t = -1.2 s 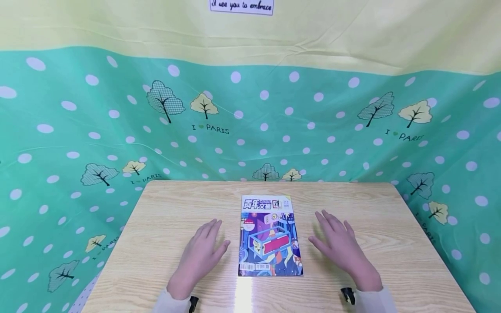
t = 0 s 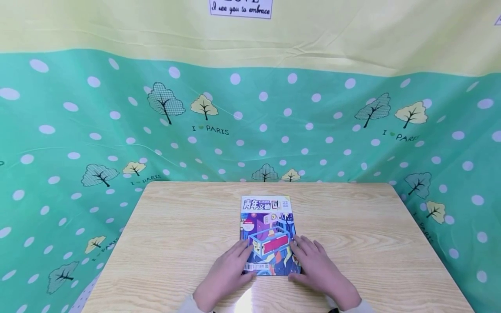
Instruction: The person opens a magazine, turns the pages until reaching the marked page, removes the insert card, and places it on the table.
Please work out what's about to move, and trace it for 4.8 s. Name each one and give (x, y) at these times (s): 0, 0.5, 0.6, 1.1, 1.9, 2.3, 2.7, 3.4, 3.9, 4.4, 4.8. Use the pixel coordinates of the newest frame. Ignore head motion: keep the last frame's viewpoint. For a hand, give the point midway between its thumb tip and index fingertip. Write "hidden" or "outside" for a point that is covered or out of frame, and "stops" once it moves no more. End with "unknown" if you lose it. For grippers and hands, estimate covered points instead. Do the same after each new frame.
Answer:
magazine with colorful illustrated cover: (268, 235) (268, 235) (268, 235) (268, 234) (266, 233) (262, 233) (255, 233) (240, 233) stops
left hand: (252, 262) (249, 265) (249, 265) (248, 265) (251, 243) (241, 241) (222, 243) (177, 257) (174, 264) (175, 258) (193, 251)
right hand: (286, 261) (288, 265) (288, 264) (291, 255) (268, 241) (254, 242) (256, 248) (278, 266) (282, 264) (287, 253) (290, 246)

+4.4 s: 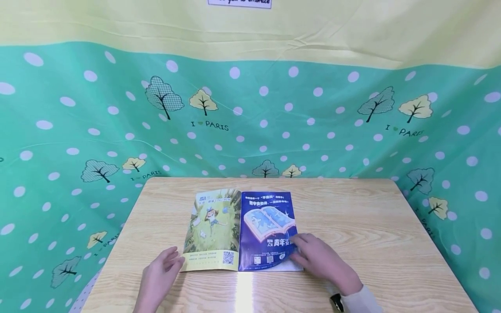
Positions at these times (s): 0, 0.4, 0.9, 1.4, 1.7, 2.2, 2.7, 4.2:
left hand: (175, 254) (193, 247) (227, 242) (245, 234) (245, 230) (229, 227) (194, 234) (184, 238)
right hand: (288, 249) (290, 243) (277, 241) (268, 240) (264, 240) (266, 240) (275, 249) (284, 249)

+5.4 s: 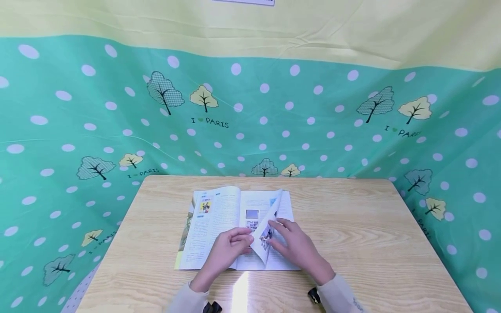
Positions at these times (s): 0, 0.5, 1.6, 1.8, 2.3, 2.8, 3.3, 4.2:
left hand: (249, 237) (249, 241) (184, 252) (180, 254) (174, 255) (171, 244) (209, 232) (241, 241)
right hand: (266, 233) (264, 234) (276, 261) (276, 259) (280, 255) (288, 237) (277, 235) (257, 238)

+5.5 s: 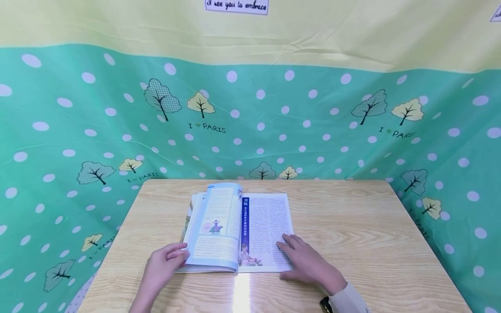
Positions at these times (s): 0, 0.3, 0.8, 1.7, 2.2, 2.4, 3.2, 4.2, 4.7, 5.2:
left hand: (183, 252) (172, 257) (169, 260) (189, 245) (214, 240) (224, 237) (230, 240) (183, 250) (175, 257) (173, 260)
right hand: (275, 260) (277, 262) (278, 260) (287, 242) (278, 238) (271, 237) (257, 240) (273, 254) (275, 261) (276, 260)

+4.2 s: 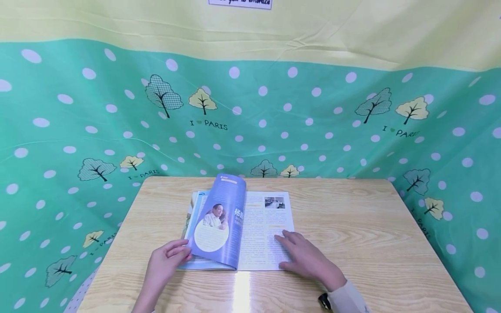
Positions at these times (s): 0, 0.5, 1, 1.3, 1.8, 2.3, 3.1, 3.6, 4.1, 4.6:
left hand: (184, 248) (176, 255) (174, 257) (172, 258) (169, 251) (189, 242) (219, 233) (225, 232) (231, 239) (223, 240)
right hand: (275, 252) (276, 259) (277, 259) (278, 257) (281, 244) (287, 233) (270, 231) (260, 235) (255, 239) (261, 240)

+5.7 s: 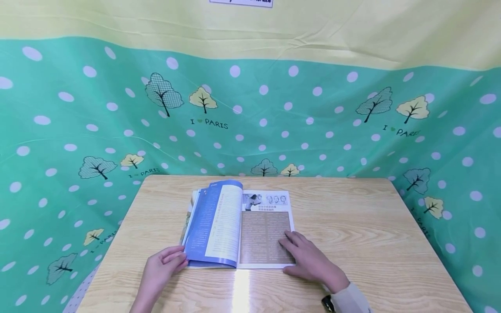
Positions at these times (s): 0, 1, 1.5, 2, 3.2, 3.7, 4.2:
left hand: (179, 254) (171, 260) (170, 256) (191, 242) (237, 236) (226, 237) (200, 243)
right hand: (278, 257) (285, 242) (287, 236) (277, 234) (258, 232) (264, 233) (272, 244)

